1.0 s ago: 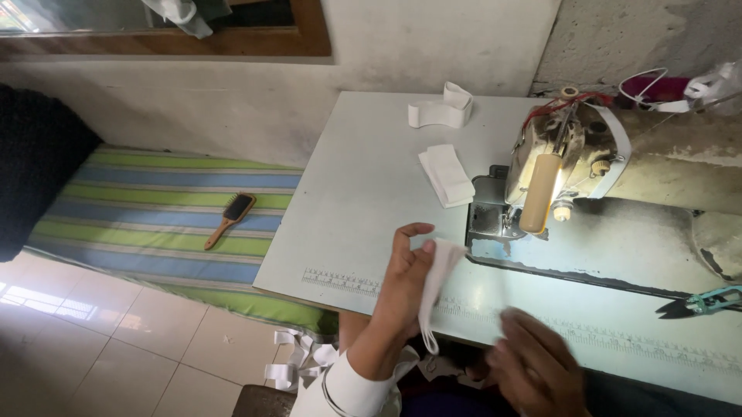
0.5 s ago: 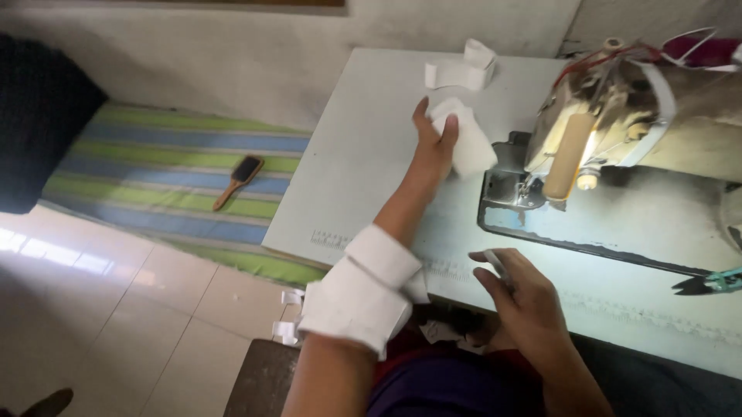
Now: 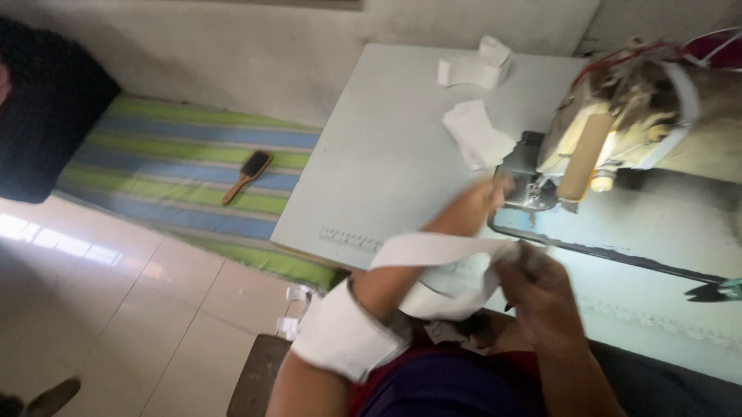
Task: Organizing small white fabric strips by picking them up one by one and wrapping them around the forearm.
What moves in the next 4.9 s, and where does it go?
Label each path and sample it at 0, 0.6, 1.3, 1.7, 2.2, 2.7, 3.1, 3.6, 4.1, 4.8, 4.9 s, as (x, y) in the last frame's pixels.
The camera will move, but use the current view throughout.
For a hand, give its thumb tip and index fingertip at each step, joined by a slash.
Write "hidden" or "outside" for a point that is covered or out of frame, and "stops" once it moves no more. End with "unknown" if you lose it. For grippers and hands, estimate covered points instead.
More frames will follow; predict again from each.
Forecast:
white fabric strip: (446, 253) (511, 282) (435, 222) (458, 235) (461, 283) (490, 278) (494, 279) (437, 241) (429, 220) (425, 217) (421, 216)
pen with black tip: hidden hidden (531, 303) (592, 290) (582, 293) (570, 297) (573, 300) (450, 328) (459, 314) (432, 330) (460, 313)
left hand: (497, 196)/(507, 184) (509, 255)/(520, 245) (338, 167)/(347, 158) (350, 202)/(361, 200) (420, 186)/(432, 193) (479, 252)/(498, 246) (492, 263)/(503, 262) (411, 212)/(418, 208) (407, 189)/(414, 190) (400, 192)/(408, 187) (401, 189)/(407, 187)
right hand: (493, 265)/(495, 268) (514, 279)/(508, 266) (540, 300)/(525, 270) (563, 263)/(576, 255) (520, 385)/(517, 383) (508, 261)/(517, 254) (512, 259)/(524, 252) (444, 304)/(449, 301) (489, 358)/(493, 353) (443, 360)/(452, 352) (484, 364)/(491, 357)

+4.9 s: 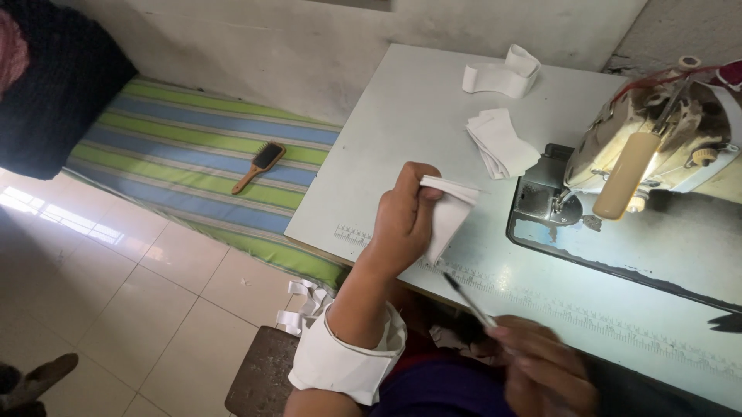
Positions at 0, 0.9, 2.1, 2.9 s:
white fabric strip: (449, 215) (471, 243) (470, 233) (489, 254)
pen with black tip: (483, 317) (503, 330) (508, 325) (534, 320)
left hand: (431, 187)/(436, 186) (457, 213)/(466, 213) (457, 198)/(463, 201) (476, 225)/(483, 221)
right hand: (506, 370)/(514, 364) (486, 324)/(492, 316) (531, 360)/(543, 365) (512, 307)/(514, 303)

